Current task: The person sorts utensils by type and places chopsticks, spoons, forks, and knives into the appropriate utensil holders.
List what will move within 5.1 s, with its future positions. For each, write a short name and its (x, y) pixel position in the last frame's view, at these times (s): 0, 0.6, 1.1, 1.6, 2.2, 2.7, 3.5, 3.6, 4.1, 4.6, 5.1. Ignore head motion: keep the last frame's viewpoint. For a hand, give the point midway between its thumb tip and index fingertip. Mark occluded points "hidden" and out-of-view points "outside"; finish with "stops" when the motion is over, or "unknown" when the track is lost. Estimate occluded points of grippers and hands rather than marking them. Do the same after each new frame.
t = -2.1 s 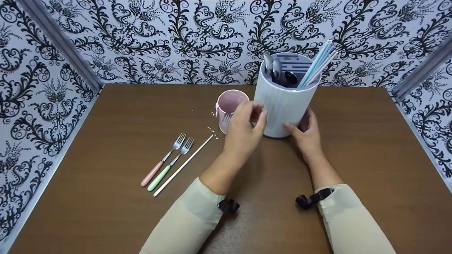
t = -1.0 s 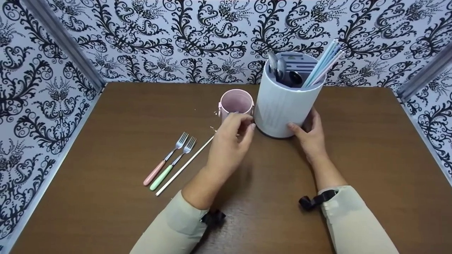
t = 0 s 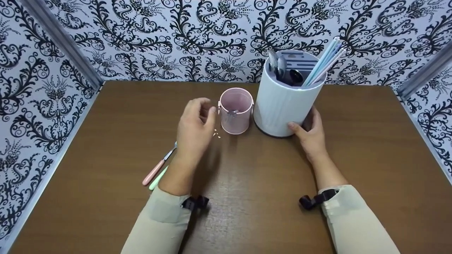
white chopstick: (185, 168) (185, 168) (185, 168) (203, 148) (202, 149) (202, 149) (206, 148) (207, 148) (211, 150) (217, 151) (224, 154)
left hand: (214, 108) (207, 124) (202, 149) (198, 156) (197, 156) (199, 157) (203, 157) (204, 156) (210, 155) (218, 155) (229, 153)

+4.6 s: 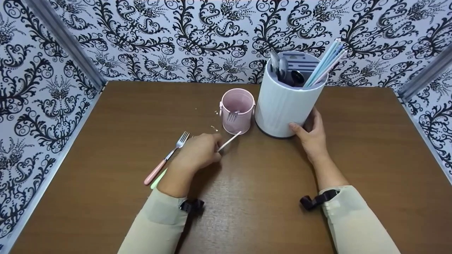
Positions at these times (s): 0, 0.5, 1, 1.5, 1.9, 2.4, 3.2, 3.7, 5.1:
white chopstick: (220, 148) (227, 152) (248, 145) (258, 98) (264, 59) (286, 42) (325, 50) (337, 52) (327, 66)
left hand: (219, 155) (230, 153) (252, 142) (259, 97) (265, 61) (289, 45) (322, 60) (329, 67) (315, 75)

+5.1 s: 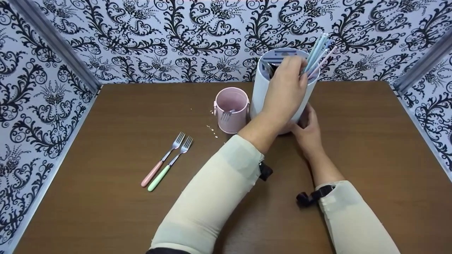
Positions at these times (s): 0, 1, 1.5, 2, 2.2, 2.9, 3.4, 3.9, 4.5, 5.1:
left hand: (307, 72) (294, 91) (277, 109) (262, 126) (260, 127) (247, 124) (228, 114) (209, 114) (203, 117) (202, 118)
right hand: (297, 111) (297, 111) (297, 112) (297, 112) (296, 112) (311, 112) (266, 117) (241, 116) stops

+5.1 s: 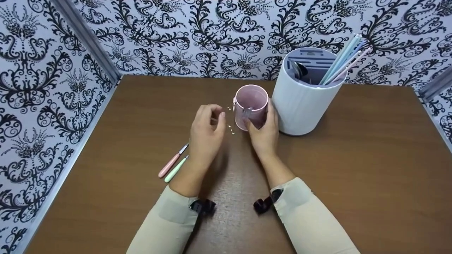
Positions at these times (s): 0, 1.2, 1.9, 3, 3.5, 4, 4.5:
green-handled fork: (184, 159) hidden (200, 143) (205, 144) (212, 131) (210, 103) (214, 90)
left hand: (224, 114) (204, 132) (195, 152) (200, 152) (209, 141) (212, 114) (221, 93)

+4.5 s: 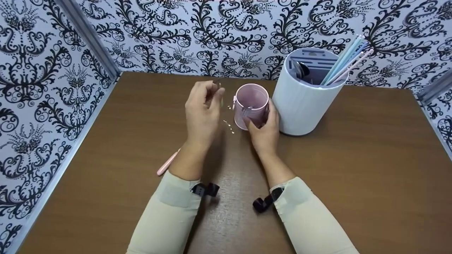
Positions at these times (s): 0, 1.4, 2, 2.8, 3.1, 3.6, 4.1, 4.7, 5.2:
green-handled fork: (216, 87) (241, 107) (252, 111) stops
pink-handled fork: (172, 158) (172, 158) (172, 158) (172, 158) (172, 158) (172, 158) (184, 146) (193, 136) (191, 142)
left hand: (223, 91) (242, 105) (240, 105) (239, 108) (235, 110) (217, 111) (198, 118) (190, 139) (186, 150)

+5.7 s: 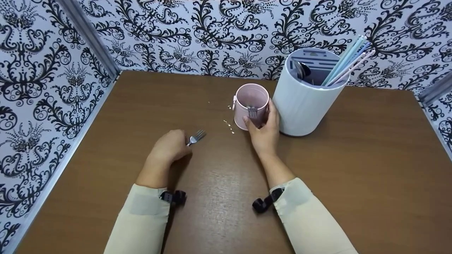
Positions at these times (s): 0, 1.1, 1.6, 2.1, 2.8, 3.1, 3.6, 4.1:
pink-handled fork: (190, 143) (201, 124) (208, 97) (223, 86) (246, 95) (247, 103) (250, 108) (253, 110)
left hand: (186, 152) (199, 134) (209, 109) (229, 91) (248, 101) (245, 106) stops

